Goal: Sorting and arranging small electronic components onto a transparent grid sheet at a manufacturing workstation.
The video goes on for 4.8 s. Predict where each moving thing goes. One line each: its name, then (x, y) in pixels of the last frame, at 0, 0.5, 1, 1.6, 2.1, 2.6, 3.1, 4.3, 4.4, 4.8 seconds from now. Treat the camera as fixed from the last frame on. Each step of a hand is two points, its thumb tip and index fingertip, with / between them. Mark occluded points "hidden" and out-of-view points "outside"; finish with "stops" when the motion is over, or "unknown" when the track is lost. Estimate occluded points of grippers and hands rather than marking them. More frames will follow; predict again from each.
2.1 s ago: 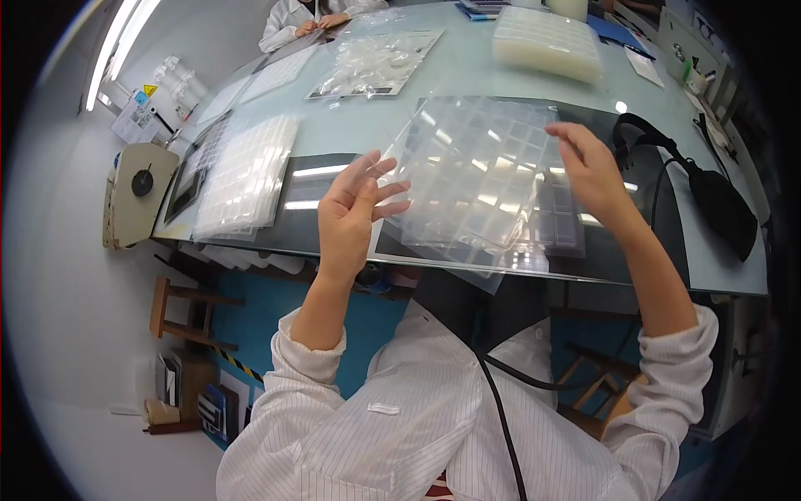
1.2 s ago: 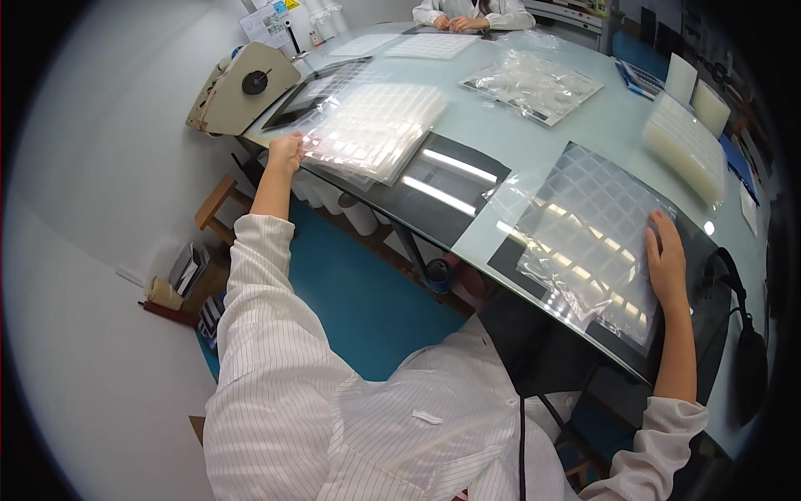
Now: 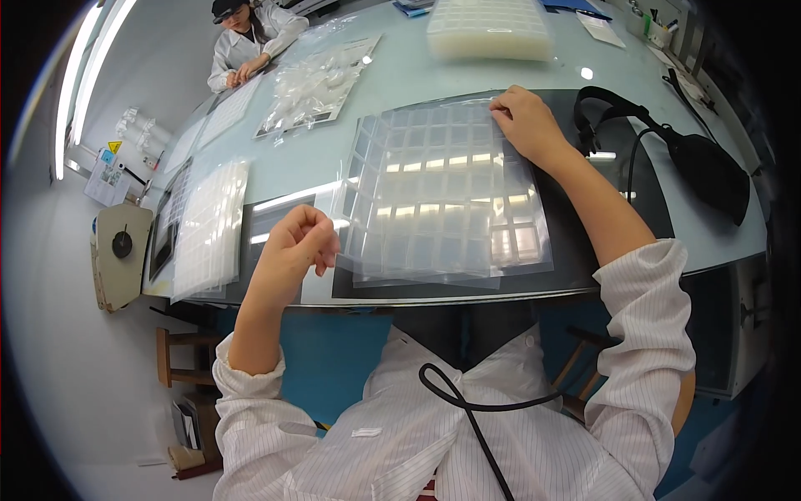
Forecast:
transparent plastic grid sheet: (428, 194) (442, 200) (449, 204) (445, 205) (451, 214) stops
left hand: (327, 220)/(328, 231) (392, 152)/(383, 157) (434, 120)/(442, 119) (439, 104)/(452, 101) (401, 105)/(414, 110) (405, 112)/(420, 107) (407, 92)/(420, 101) (412, 90)/(429, 106) (396, 88)/(416, 103) (382, 102)/(398, 99)
right hand: (497, 111)/(494, 109) (481, 110)/(483, 108) (489, 116)/(487, 110) (451, 101)/(445, 100) (464, 115)/(463, 109) (462, 114)/(465, 109) (440, 99)/(438, 97) (421, 92)/(421, 91) (423, 105)/(426, 102) (426, 122)/(423, 116)

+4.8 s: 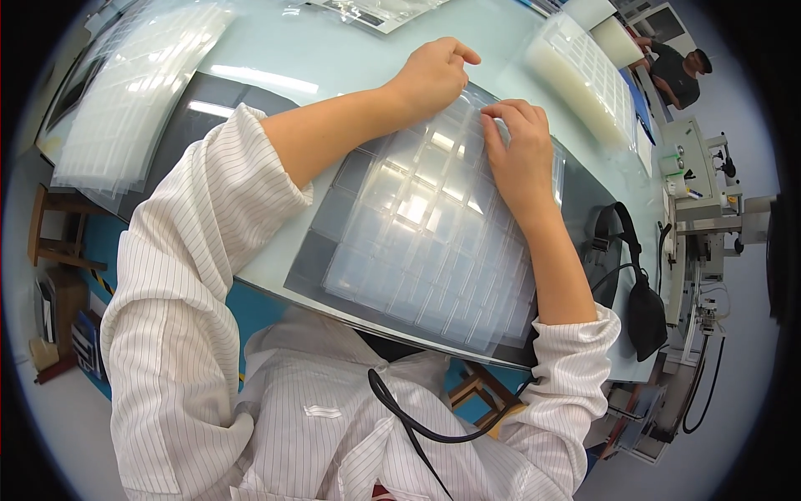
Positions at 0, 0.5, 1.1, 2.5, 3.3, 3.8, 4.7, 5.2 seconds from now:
left hand: (462, 62)/(475, 71) (516, 86)/(499, 109) (455, 42)/(467, 53) (409, 64)/(427, 66) (395, 46)/(416, 48) (389, 59)/(413, 53) (444, 54)/(426, 59) (450, 66)/(440, 71)
right hand: (488, 120)/(490, 113) (516, 86)/(511, 85) (464, 108)/(469, 102) (447, 94)/(451, 84) (423, 83)/(426, 82) (417, 85)/(420, 77) (436, 62)/(437, 64) (449, 60)/(439, 59)

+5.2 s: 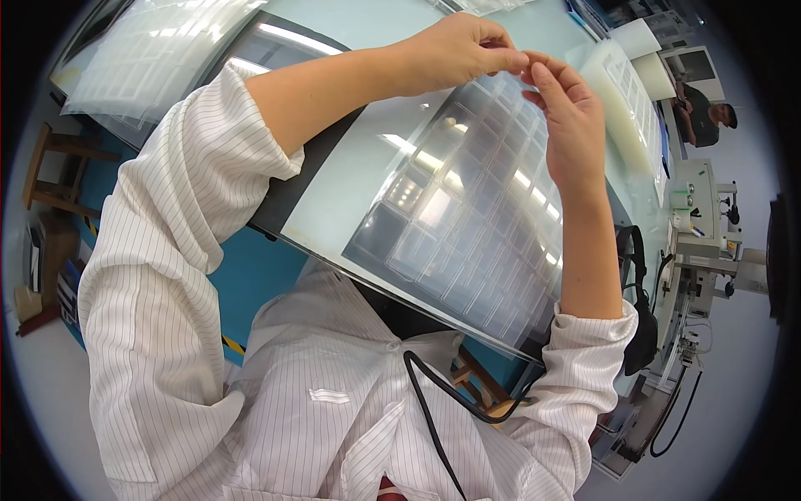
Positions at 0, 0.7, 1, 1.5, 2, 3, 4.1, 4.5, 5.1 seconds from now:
transparent plastic grid sheet: (476, 213) (470, 216) (471, 218) (472, 217) (470, 220) (465, 222) (462, 226) stops
left hand: (539, 74)/(517, 73) (497, 33)/(496, 45) (501, 45)/(498, 63) (537, 92)/(503, 86) (523, 104)/(504, 87) (490, 67)/(495, 80) (515, 79)/(512, 102) (511, 85)/(514, 106) (507, 80)/(507, 104)
right hand: (536, 67)/(523, 62) (486, 99)/(487, 93) (485, 97)/(488, 89) (517, 82)/(507, 82) (545, 79)/(532, 72) (502, 117)/(503, 110) (521, 141)/(524, 134) stops

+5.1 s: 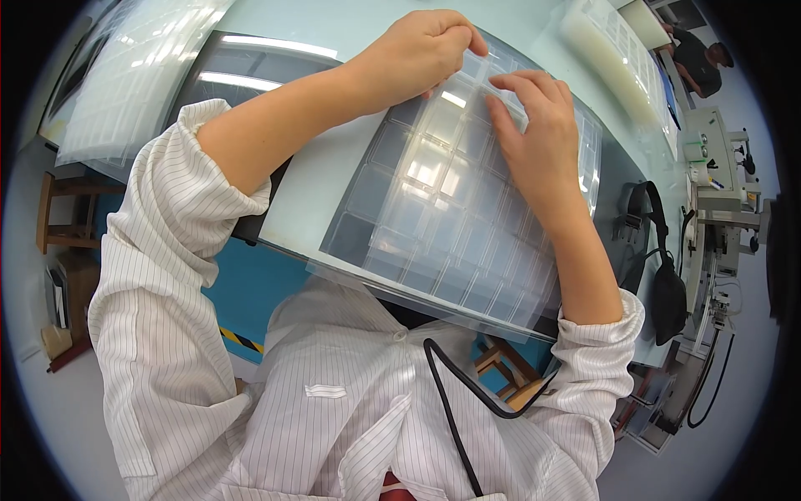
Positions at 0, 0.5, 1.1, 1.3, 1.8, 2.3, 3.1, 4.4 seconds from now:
left hand: (466, 40)/(476, 66) (473, 43)/(478, 55) (491, 61)/(499, 79) (485, 59)/(503, 72) (521, 91)/(522, 102) (517, 87)/(524, 97) (557, 148)/(546, 154) (544, 131)/(548, 138)
right hand: (496, 101)/(497, 91) (497, 99)/(497, 87) (523, 121)/(525, 111) (522, 122)/(525, 118) (534, 119)/(536, 111) (536, 143)/(541, 138) (568, 138)/(565, 134) (559, 161)/(561, 150)

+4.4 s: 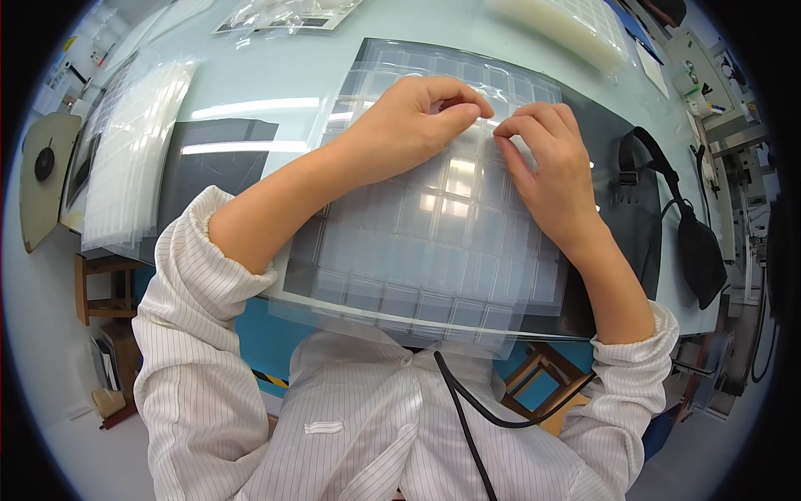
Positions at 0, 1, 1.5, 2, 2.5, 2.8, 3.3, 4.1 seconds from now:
transparent plastic grid sheet: (411, 225) (425, 214) (424, 212) (424, 223) (421, 222) (429, 228) (414, 229) (409, 231)
left hand: (472, 116)/(487, 120) (464, 116)/(493, 117) (505, 122)/(501, 123) (453, 100)/(471, 103) (466, 114)/(474, 119) (516, 170)/(505, 161) (447, 113)/(469, 124) (467, 124)/(471, 138)
right hand: (509, 140)/(505, 128) (526, 153)/(528, 148) (523, 144)/(526, 134) (513, 190)/(516, 183) (517, 195)/(522, 182) (527, 181)/(527, 172) (495, 190)/(496, 177) (488, 160)/(488, 148)

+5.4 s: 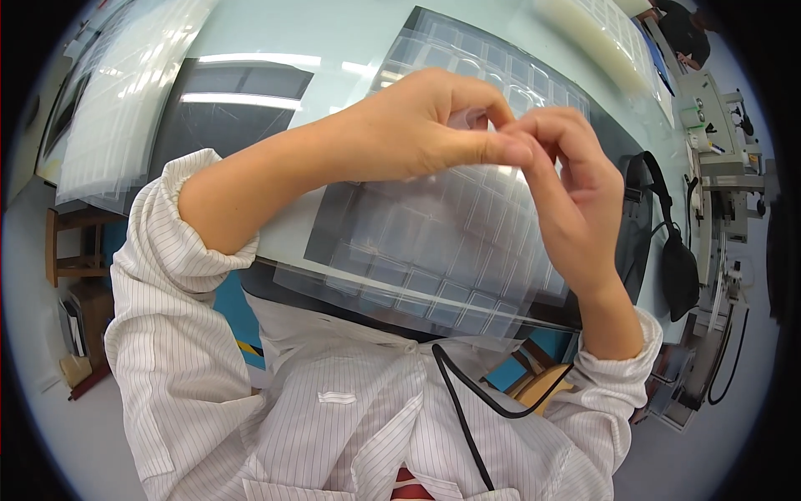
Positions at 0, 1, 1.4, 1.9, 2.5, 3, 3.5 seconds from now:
transparent plastic grid sheet: (425, 228) (414, 220) (415, 218) (410, 219) (404, 220) (402, 218) (397, 223)
left hand: (512, 146)/(495, 145) (484, 92)/(474, 103) (413, 42)/(426, 59) (410, 50)/(425, 64) (463, 100)/(450, 112) (395, 32)/(413, 45) (443, 59)/(425, 85)
right hand: (518, 148)/(518, 142) (492, 148)/(492, 131) (453, 144)/(456, 131) (454, 144)/(455, 132) (478, 98)/(469, 92) (423, 132)/(422, 118) (430, 122)/(432, 106)

